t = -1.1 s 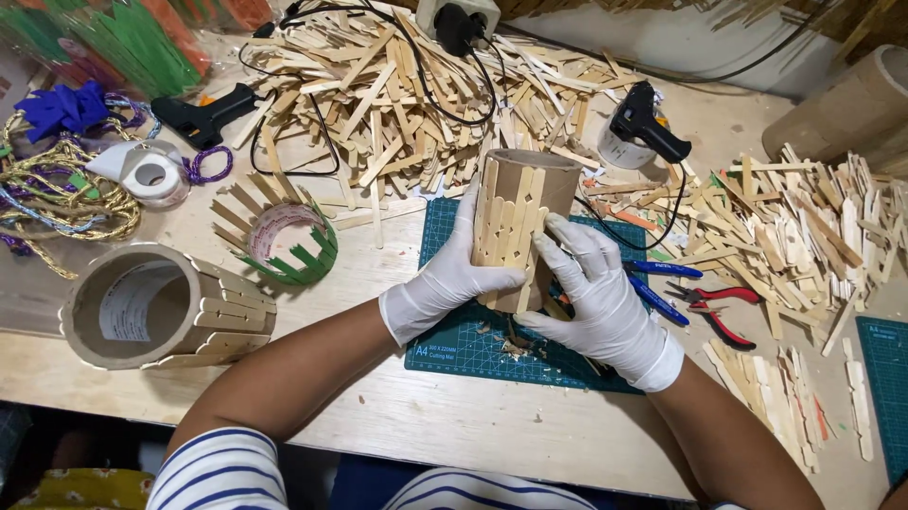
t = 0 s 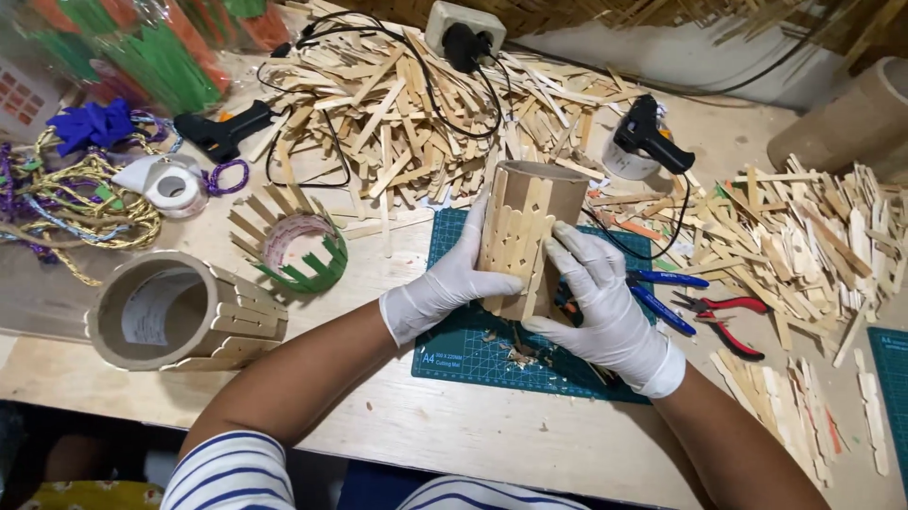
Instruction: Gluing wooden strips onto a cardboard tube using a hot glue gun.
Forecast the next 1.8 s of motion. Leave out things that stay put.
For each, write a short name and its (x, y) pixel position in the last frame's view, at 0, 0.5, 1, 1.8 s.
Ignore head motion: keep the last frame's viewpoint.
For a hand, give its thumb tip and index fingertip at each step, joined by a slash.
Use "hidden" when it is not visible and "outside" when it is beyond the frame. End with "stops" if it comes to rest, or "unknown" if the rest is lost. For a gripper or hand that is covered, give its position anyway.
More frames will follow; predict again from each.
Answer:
cardboard tube partly covered with wooden strips: (528, 239) (527, 238) (525, 242) (504, 209)
left hand: (525, 292)/(492, 185) (527, 298)/(491, 190) (533, 306)/(491, 193) (518, 274)/(475, 159)
right hand: (519, 326)/(545, 240) (518, 322)/(542, 243) (518, 325)/(536, 244) (620, 462)/(613, 445)

